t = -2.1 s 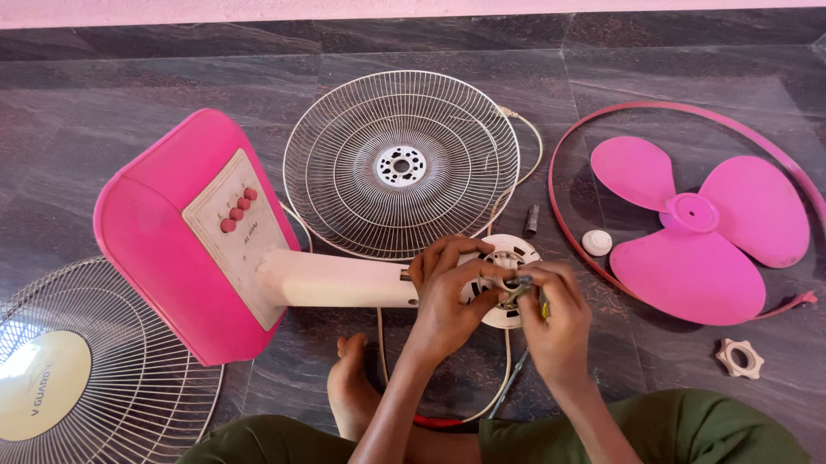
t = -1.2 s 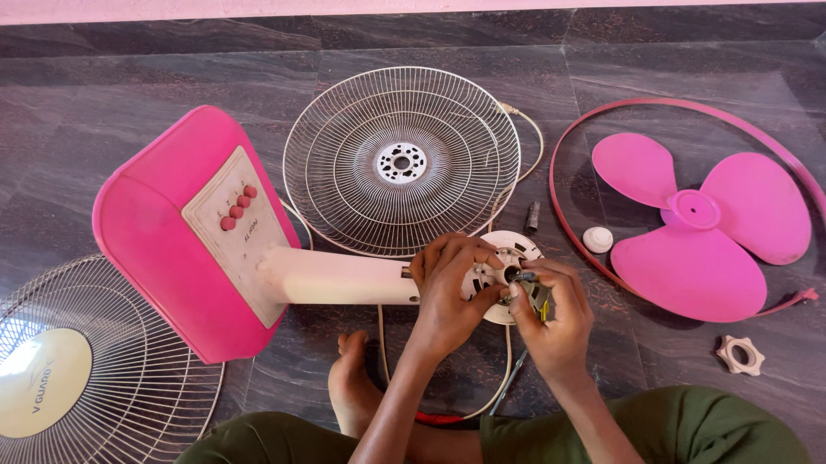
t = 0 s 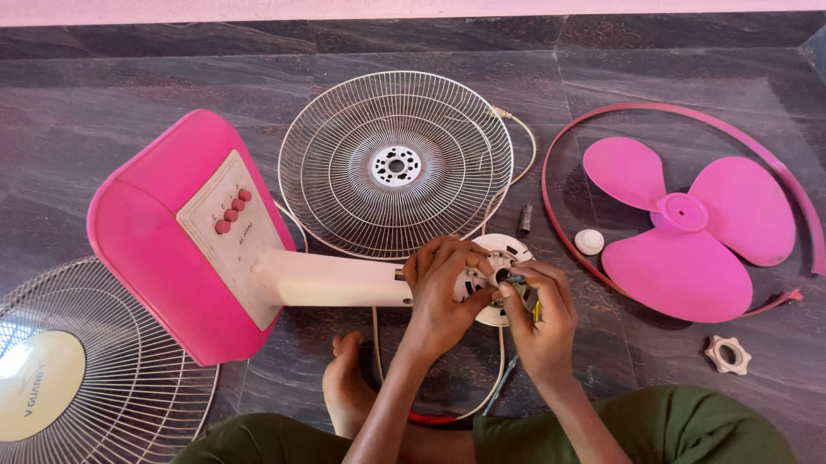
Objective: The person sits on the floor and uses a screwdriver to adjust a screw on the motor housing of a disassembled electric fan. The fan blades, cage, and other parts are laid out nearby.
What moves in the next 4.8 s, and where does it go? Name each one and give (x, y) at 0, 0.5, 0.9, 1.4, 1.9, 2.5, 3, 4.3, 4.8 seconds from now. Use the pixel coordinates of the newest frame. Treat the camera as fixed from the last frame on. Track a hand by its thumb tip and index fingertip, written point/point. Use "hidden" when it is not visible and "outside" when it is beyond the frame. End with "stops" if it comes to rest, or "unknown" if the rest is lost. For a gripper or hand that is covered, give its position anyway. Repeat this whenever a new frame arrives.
left hand: (500, 294)/(489, 279) (500, 295)/(497, 279) (498, 299)/(498, 294) (496, 296)/(489, 273) (501, 296)/(500, 275) (501, 296)/(498, 283) (498, 296)/(496, 284) (500, 294)/(497, 283) (502, 297)/(497, 262)

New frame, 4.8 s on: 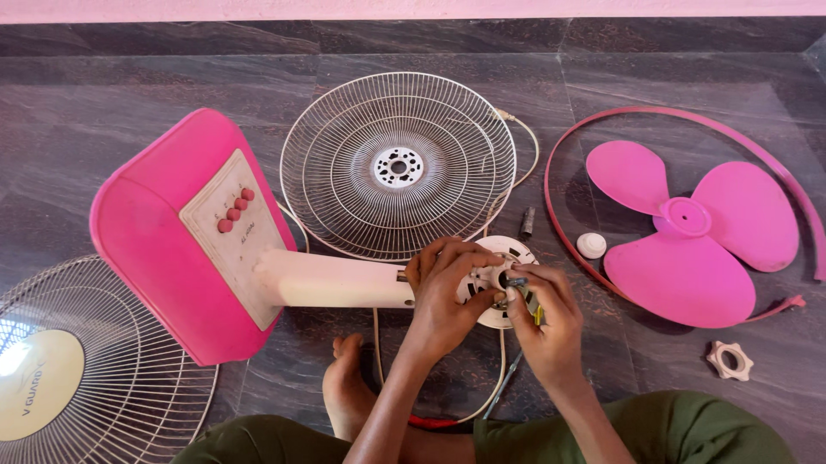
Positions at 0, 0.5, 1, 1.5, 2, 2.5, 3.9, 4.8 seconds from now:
left hand: (505, 299)/(500, 263) (503, 297)/(502, 277) (501, 297)/(501, 287) (501, 293)/(497, 266) (499, 296)/(500, 284) (501, 294)/(497, 275) (501, 298)/(497, 253) (499, 296)/(502, 274)
right hand: (510, 294)/(513, 275) (511, 293)/(520, 279) (516, 290)/(519, 276) (506, 290)/(514, 273) (524, 281)/(521, 268) (508, 286)/(519, 274) (509, 287)/(518, 276) (526, 280)/(529, 262)

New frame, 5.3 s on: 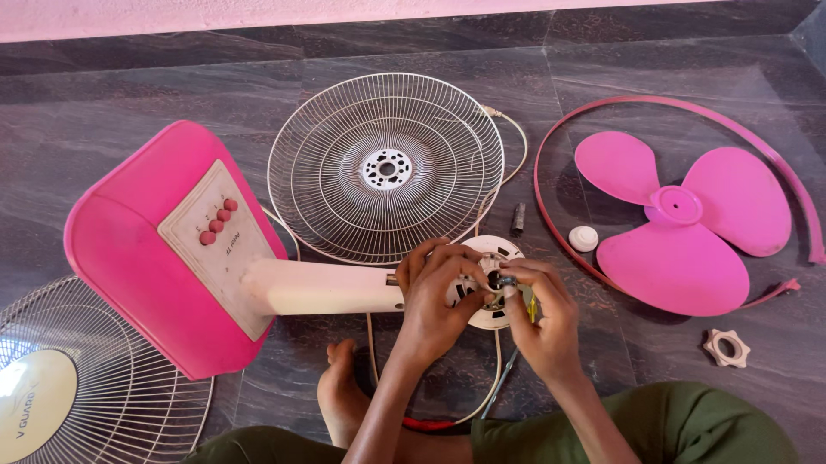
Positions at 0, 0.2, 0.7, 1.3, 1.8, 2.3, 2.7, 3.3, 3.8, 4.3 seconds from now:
pink and white table fan body: (261, 284) (260, 285) (261, 284) (263, 284) (263, 286) (269, 306) (264, 307) (267, 314) (247, 317) (242, 303)
left hand: (490, 298)/(483, 285) (493, 299)/(482, 265) (492, 300)/(485, 274) (490, 297)/(492, 290) (495, 296)/(483, 251) (488, 299)/(478, 242) (476, 296)/(473, 237) (479, 301)/(490, 266) (469, 302)/(483, 278) (462, 300)/(476, 291)
right hand: (508, 287)/(506, 272) (501, 293)/(505, 273) (508, 288)/(510, 266) (507, 290)/(514, 267) (504, 290)/(513, 272) (512, 295)/(519, 280) (521, 301)/(526, 270) (503, 305)/(510, 285) (509, 285)/(504, 275) (491, 299)/(505, 283)

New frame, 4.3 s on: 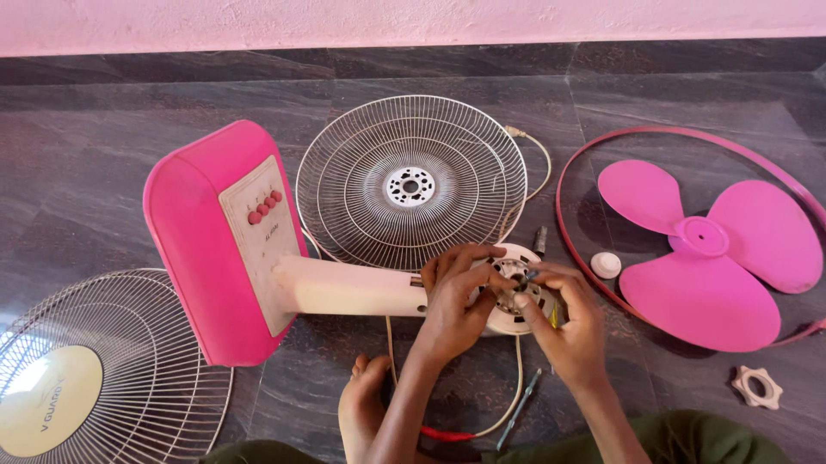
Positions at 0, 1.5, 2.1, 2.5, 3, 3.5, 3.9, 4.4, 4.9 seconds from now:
left hand: (495, 297)/(510, 287) (497, 290)/(506, 255) (492, 295)/(513, 285) (499, 287)/(501, 272) (495, 290)/(509, 279) (496, 291)/(507, 288) (494, 291)/(512, 279) (493, 292)/(499, 291) (493, 288)/(509, 278)
right hand: (523, 298)/(537, 283) (524, 295)/(531, 285) (536, 285)/(542, 277) (523, 295)/(531, 281) (534, 286)/(542, 268) (521, 294)/(531, 285) (537, 288)/(532, 281) (524, 292)/(534, 283) (531, 285)/(531, 279)

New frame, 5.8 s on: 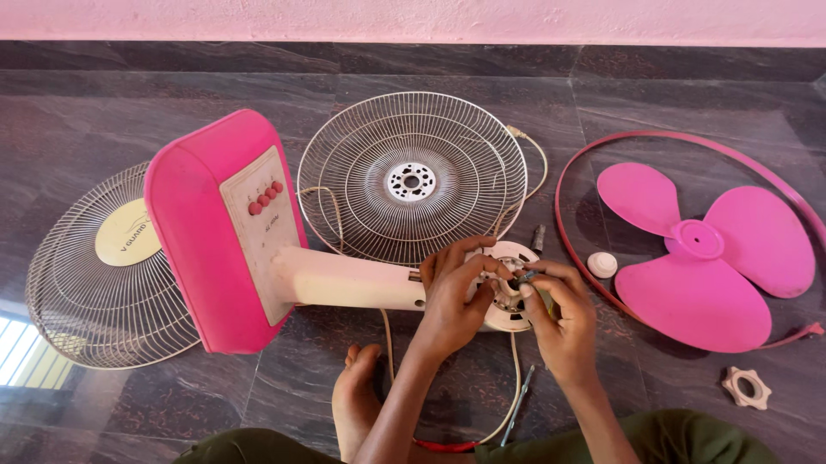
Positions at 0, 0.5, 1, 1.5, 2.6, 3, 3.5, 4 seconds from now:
left hand: (495, 287)/(507, 274) (496, 285)/(501, 253) (497, 283)/(501, 257) (486, 276)/(501, 252) stops
right hand: (523, 288)/(523, 282) (580, 271)/(577, 257) (546, 326)/(546, 308) (536, 323)/(538, 307) (522, 311)/(524, 294) (524, 312)/(516, 295) (523, 314)/(517, 299) (520, 315)/(518, 305)

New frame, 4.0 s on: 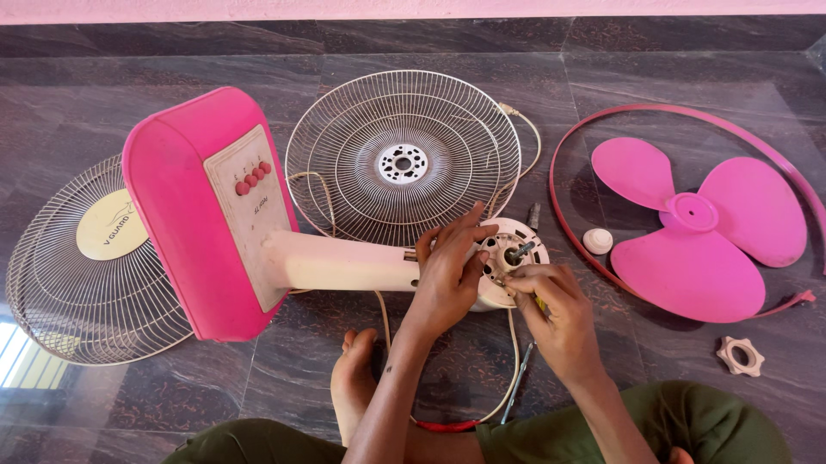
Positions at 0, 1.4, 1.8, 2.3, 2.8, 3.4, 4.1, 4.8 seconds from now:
yellow-handled screwdriver: (541, 304) (541, 304) (541, 304) (537, 318) (553, 277) (612, 274) (553, 275) (554, 273)
right hand: (512, 293)/(511, 283) (575, 275)/(568, 262) (534, 295)/(539, 277) (534, 292)/(548, 282) (550, 283)/(568, 258) (597, 281)/(617, 261) (545, 284)/(561, 259) (546, 281)/(559, 259)

